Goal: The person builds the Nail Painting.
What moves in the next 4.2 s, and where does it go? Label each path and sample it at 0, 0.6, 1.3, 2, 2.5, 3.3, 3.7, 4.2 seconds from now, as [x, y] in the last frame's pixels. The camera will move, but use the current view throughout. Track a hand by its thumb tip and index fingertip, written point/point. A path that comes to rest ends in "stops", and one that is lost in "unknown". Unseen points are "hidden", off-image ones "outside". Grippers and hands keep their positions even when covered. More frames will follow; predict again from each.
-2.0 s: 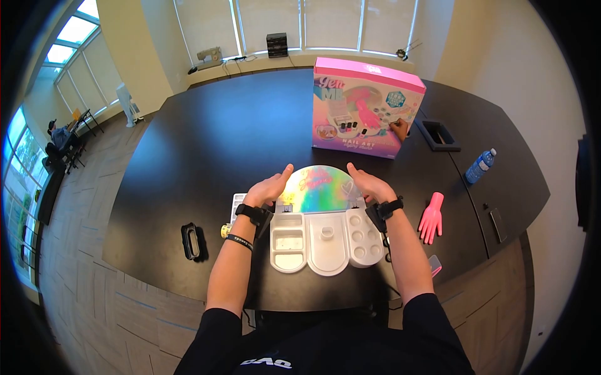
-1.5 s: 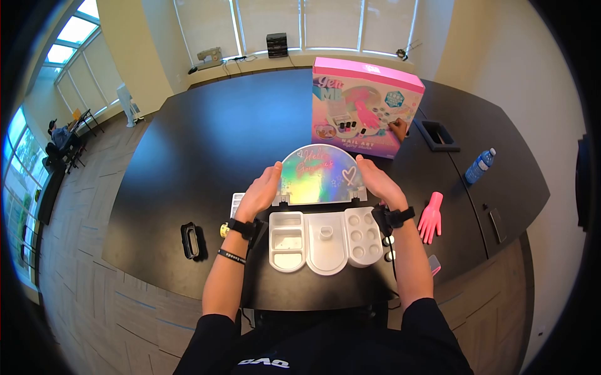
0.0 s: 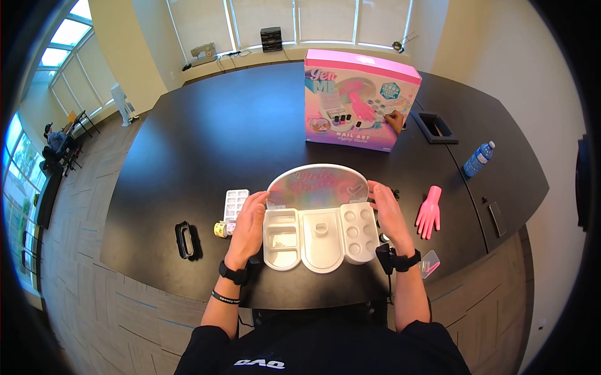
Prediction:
left hand: [260, 202]/[268, 190] [263, 205]/[269, 196] [271, 209]/[268, 200] [271, 209]/[269, 200] [271, 221]/[266, 206] [247, 240]/[244, 229] [245, 244]/[243, 234] [246, 244]/[244, 234]
right hand: [377, 184]/[367, 181] [374, 189]/[369, 190] [370, 193]/[368, 191] [370, 194]/[369, 191] [391, 193]/[394, 182] [424, 206]/[431, 199] [420, 219]/[437, 200] [416, 228]/[435, 204]

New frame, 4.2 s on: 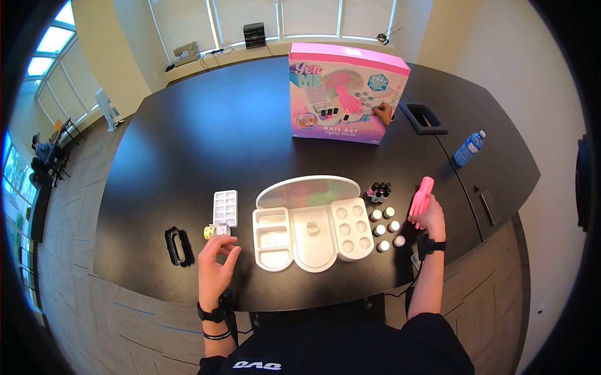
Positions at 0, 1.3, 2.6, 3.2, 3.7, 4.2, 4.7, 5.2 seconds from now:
pink practice hand: [420, 201] [380, 214] [317, 227] [313, 227] [312, 227] stops
left hand: [237, 247]/[234, 237] [261, 248]/[257, 234] [241, 357]/[217, 333] [290, 257]/[291, 227] [301, 260]/[304, 224] [299, 260]/[303, 225] [300, 262]/[303, 223] [299, 266]/[302, 222]
right hand: [409, 220]/[426, 195] [373, 241]/[392, 204] [315, 260]/[320, 221] [308, 258]/[318, 220] [307, 258]/[318, 222] [308, 254]/[318, 222] [310, 251]/[319, 222] [314, 247]/[323, 219]

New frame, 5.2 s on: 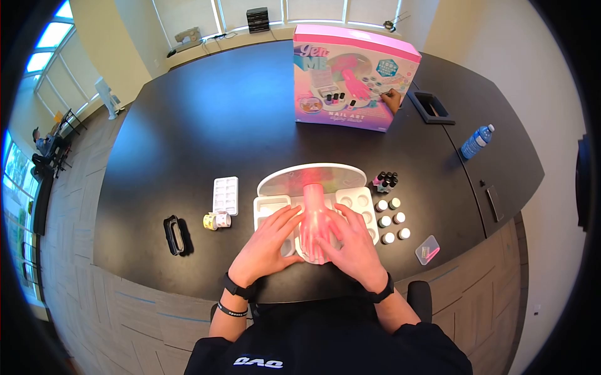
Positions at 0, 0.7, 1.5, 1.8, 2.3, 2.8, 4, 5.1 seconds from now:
white compartment case of nails: [225, 196] [225, 196] [229, 191] [227, 183] [237, 182] [261, 194] [272, 196] [269, 195]
left hand: [301, 257]/[305, 212] [240, 198]/[231, 180] [236, 199]/[217, 175] [232, 191]/[212, 165] [252, 189]/[218, 156] [276, 197]/[244, 173] [285, 203]/[259, 176] [224, 222]/[222, 192]
right hand: [317, 238]/[327, 209] [356, 219]/[369, 194] [377, 218]/[389, 196] [376, 220]/[388, 198] [377, 221]/[388, 200] [378, 224]/[389, 203] stops

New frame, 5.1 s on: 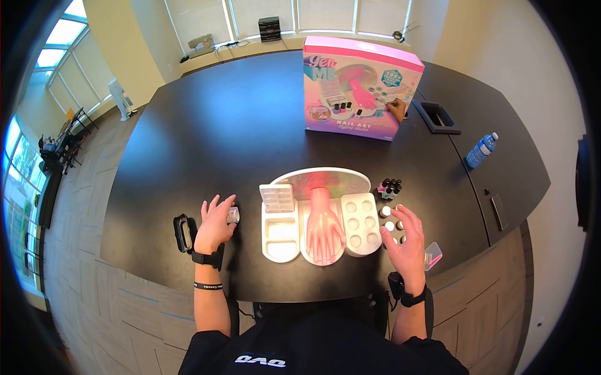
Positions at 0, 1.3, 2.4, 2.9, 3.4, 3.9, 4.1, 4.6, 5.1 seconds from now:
pale pink sticker roll: [233, 215] [270, 226] [287, 228] stops
yellow sticker roll: [220, 221] [220, 221] [220, 221] [220, 221] [220, 221] [220, 218] [227, 215] [271, 226] [274, 229]
left hand: [232, 224]/[231, 194] [272, 232]/[272, 218] [286, 235]/[288, 222] [277, 232]/[279, 218] [216, 215]/[220, 200] [219, 222]/[221, 209] [227, 219]/[224, 205] [268, 231]/[270, 216] [271, 234]/[274, 222]

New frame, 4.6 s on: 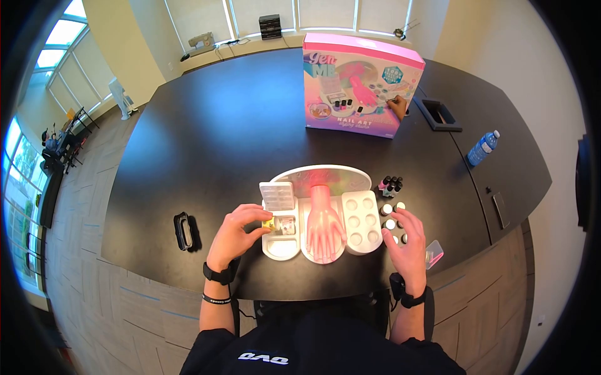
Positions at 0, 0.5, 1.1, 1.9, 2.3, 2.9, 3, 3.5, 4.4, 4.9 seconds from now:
nail polish bottle with black cap: hidden hidden hidden hidden [386, 188] [386, 185] [387, 183] [392, 178] [315, 240] [289, 240]
left hand: [268, 229]/[270, 214] [271, 232]/[274, 220] [272, 232]/[276, 219] [272, 235]/[275, 217] [277, 234]/[277, 220] [278, 232]/[275, 220] [277, 231]/[274, 220] [280, 227]/[280, 219] [313, 250]/[316, 228] [294, 246]/[294, 232]
right hand: [384, 231]/[393, 213] [384, 230]/[393, 212] [384, 230]/[392, 212] [406, 206]/[411, 182] [395, 195]/[393, 171] [386, 180]/[386, 171] [386, 179]/[385, 171] [391, 177]/[394, 166] [321, 243]/[319, 226] [318, 244]/[318, 228]

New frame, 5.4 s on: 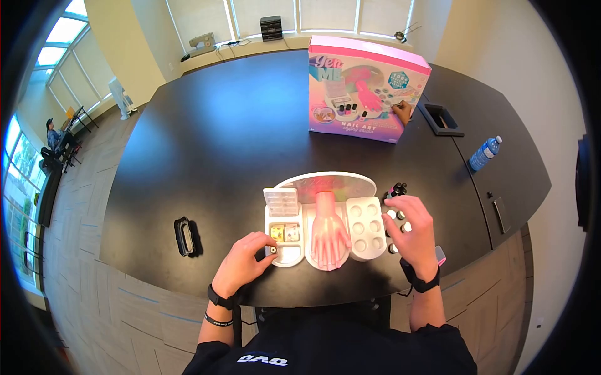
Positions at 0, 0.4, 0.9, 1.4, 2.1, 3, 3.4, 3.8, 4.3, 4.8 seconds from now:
pink nail polish bottle with black cap: hidden [396, 192] [396, 191] [396, 192] [398, 188] [321, 256] [293, 253] [280, 253] stops
left hand: [276, 253]/[274, 245] [275, 251]/[273, 244] [276, 251]/[272, 243] [278, 254]/[269, 235] [273, 242]/[266, 226] [325, 262]/[328, 241] [299, 257]/[301, 244] [288, 253]/[286, 245] [283, 251]/[281, 243] [283, 253]/[280, 243]
right hand: [384, 215]/[387, 202] [403, 195]/[406, 185] [402, 189]/[398, 183] [393, 190]/[393, 185] [400, 193]/[399, 181] [337, 263]/[325, 254] [349, 253]/[339, 242] [391, 209]/[389, 196] [407, 197]/[408, 181] [399, 200]/[401, 186]

